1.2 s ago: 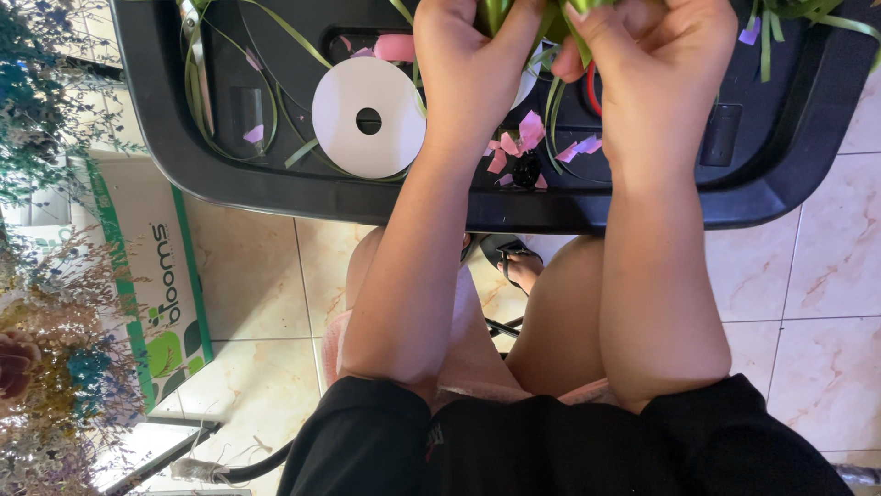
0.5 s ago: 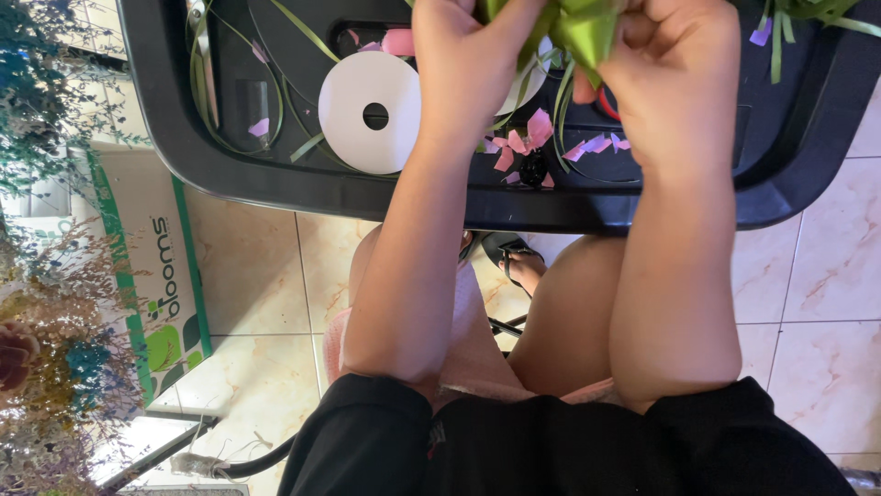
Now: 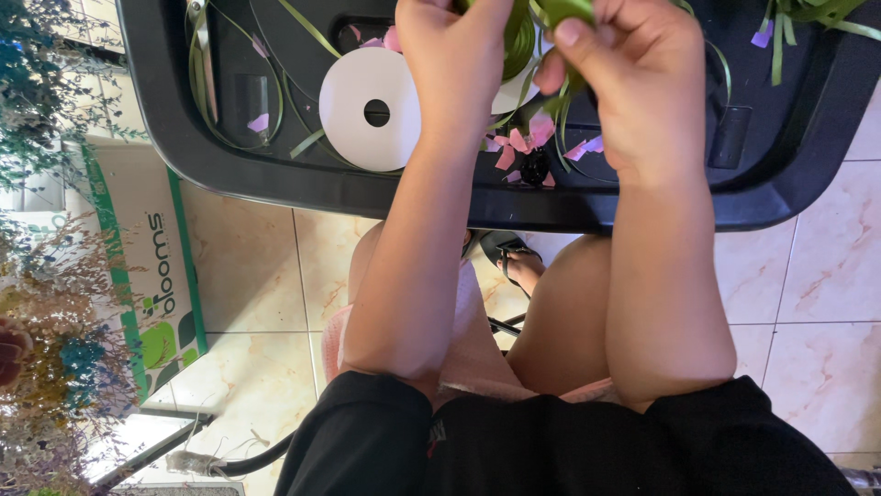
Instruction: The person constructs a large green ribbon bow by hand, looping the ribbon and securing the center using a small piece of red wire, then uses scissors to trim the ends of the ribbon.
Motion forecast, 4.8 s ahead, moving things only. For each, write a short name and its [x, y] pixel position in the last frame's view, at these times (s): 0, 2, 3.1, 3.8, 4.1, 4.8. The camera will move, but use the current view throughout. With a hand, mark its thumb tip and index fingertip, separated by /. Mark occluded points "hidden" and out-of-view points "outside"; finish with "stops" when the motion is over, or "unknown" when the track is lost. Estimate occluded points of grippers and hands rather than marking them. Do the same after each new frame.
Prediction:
green satin ribbon bow: [542, 11] [567, 18] [540, 15] [561, 17] [552, 25] [554, 22]
left hand: outside/[451, 24] outside/[465, 34] outside/[473, 29] outside/[527, 39] outside/[485, 32] [533, 11]/[491, 26]
right hand: [555, 25]/[554, 37] outside/[624, 10] [580, 16]/[576, 9] outside/[601, 22] [559, 10]/[562, 14] outside/[605, 53]

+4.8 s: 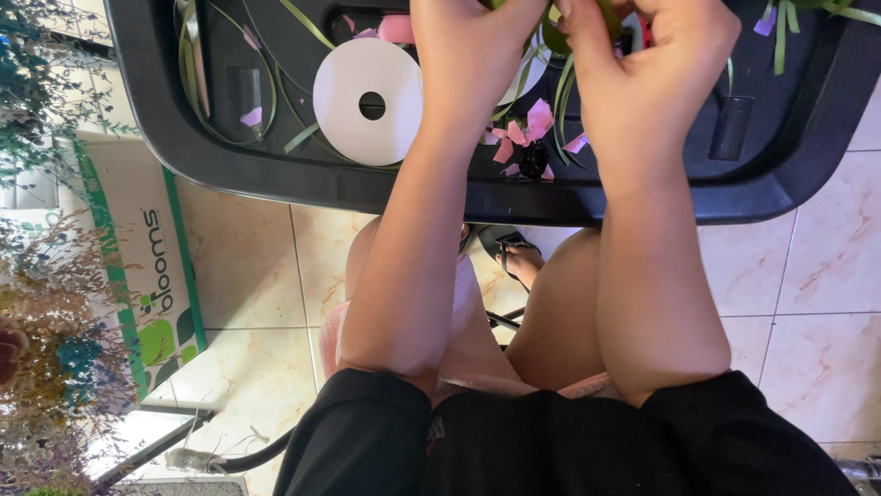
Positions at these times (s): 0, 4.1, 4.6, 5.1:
right hand: outside/[606, 43] [577, 18]/[622, 11] [605, 31]/[601, 27] [545, 15]/[565, 15]

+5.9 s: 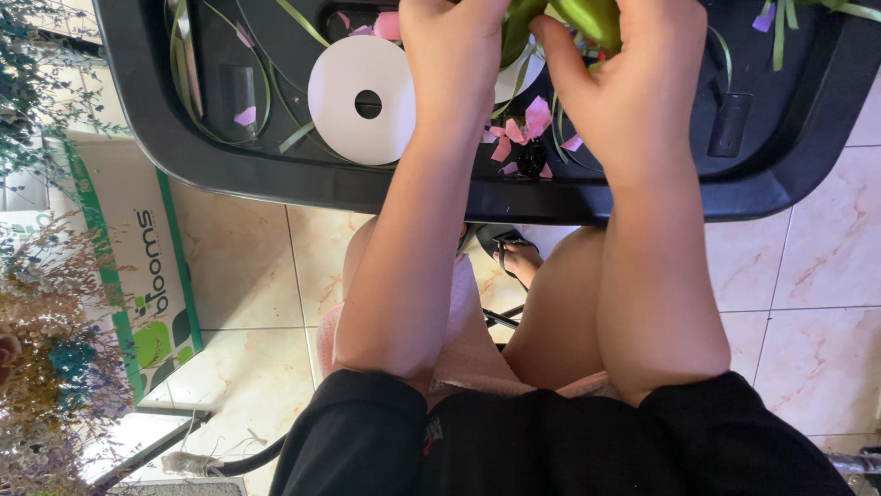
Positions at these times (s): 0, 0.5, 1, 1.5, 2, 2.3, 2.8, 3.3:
green satin ribbon bow: [553, 14] [529, 14] [553, 18] [534, 24] [539, 22] [542, 25] [546, 34] [545, 26]
right hand: [552, 15]/[588, 24] outside/[603, 46] [587, 16]/[589, 11] [601, 3]/[558, 16] outside/[593, 14] [591, 17]/[612, 45] [581, 49]/[564, 21] [575, 31]/[605, 48]

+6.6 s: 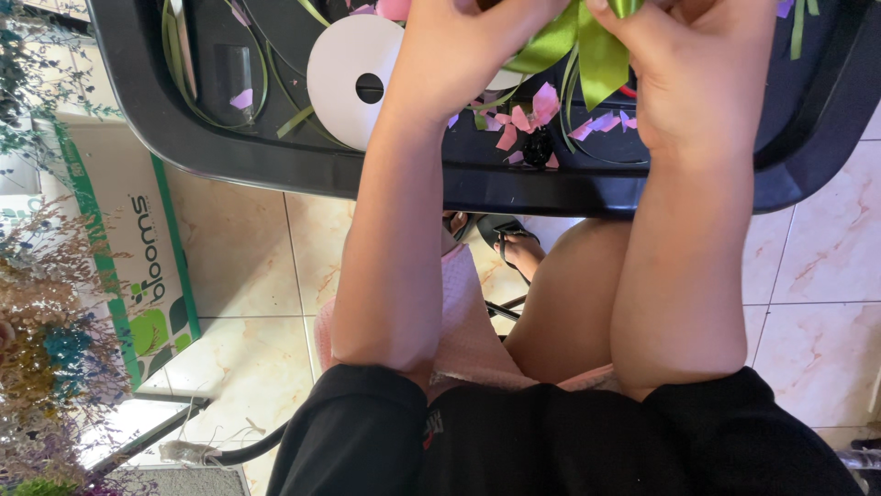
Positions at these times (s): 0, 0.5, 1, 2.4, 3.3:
green satin ribbon bow: [581, 28] [564, 33] [596, 58] [559, 71] [627, 12]
left hand: outside outside/[505, 6] [565, 46]/[576, 46] [530, 64]/[543, 52] outside

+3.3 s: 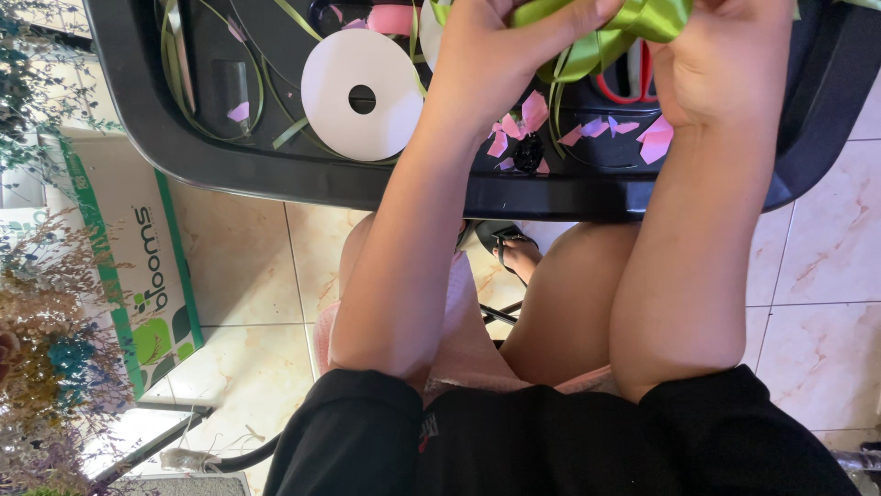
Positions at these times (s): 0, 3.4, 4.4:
green satin ribbon bow: [606, 22] [583, 16] outside
left hand: [608, 7]/[598, 1] outside/[519, 28] outside

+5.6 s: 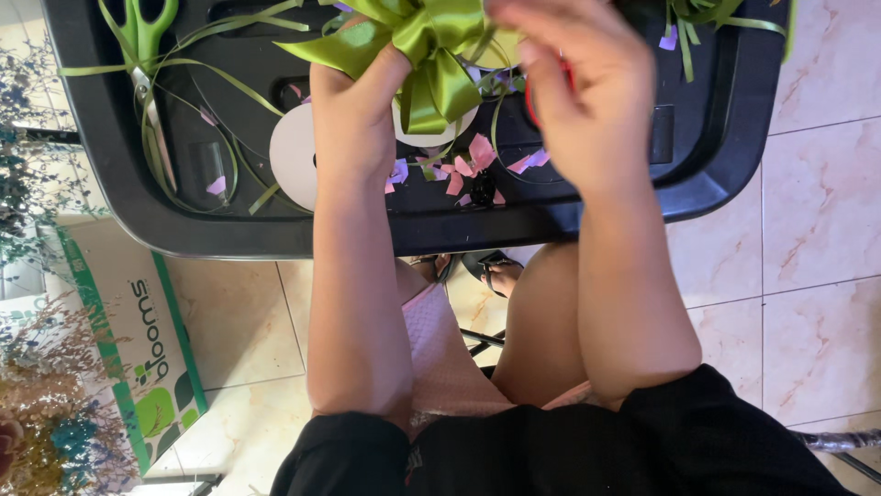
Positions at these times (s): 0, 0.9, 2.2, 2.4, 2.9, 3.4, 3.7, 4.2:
green satin ribbon bow: [420, 36] [463, 55] [456, 61] [456, 62] [471, 59] [463, 64] [459, 62] [445, 59]
left hand: [416, 45]/[417, 20] [455, 63]/[463, 52] [463, 64]/[461, 75] [460, 62]/[463, 75] [466, 74]/[466, 90] [467, 77]/[459, 96] [472, 62]/[476, 59] [464, 64]/[466, 56]
right hand: [527, 46]/[503, 22] [502, 61]/[528, 40] [514, 39]/[510, 38] [500, 64]/[494, 67] [497, 79]/[497, 94] [476, 75]/[466, 62] [471, 66]/[534, 40] [469, 68]/[464, 60]

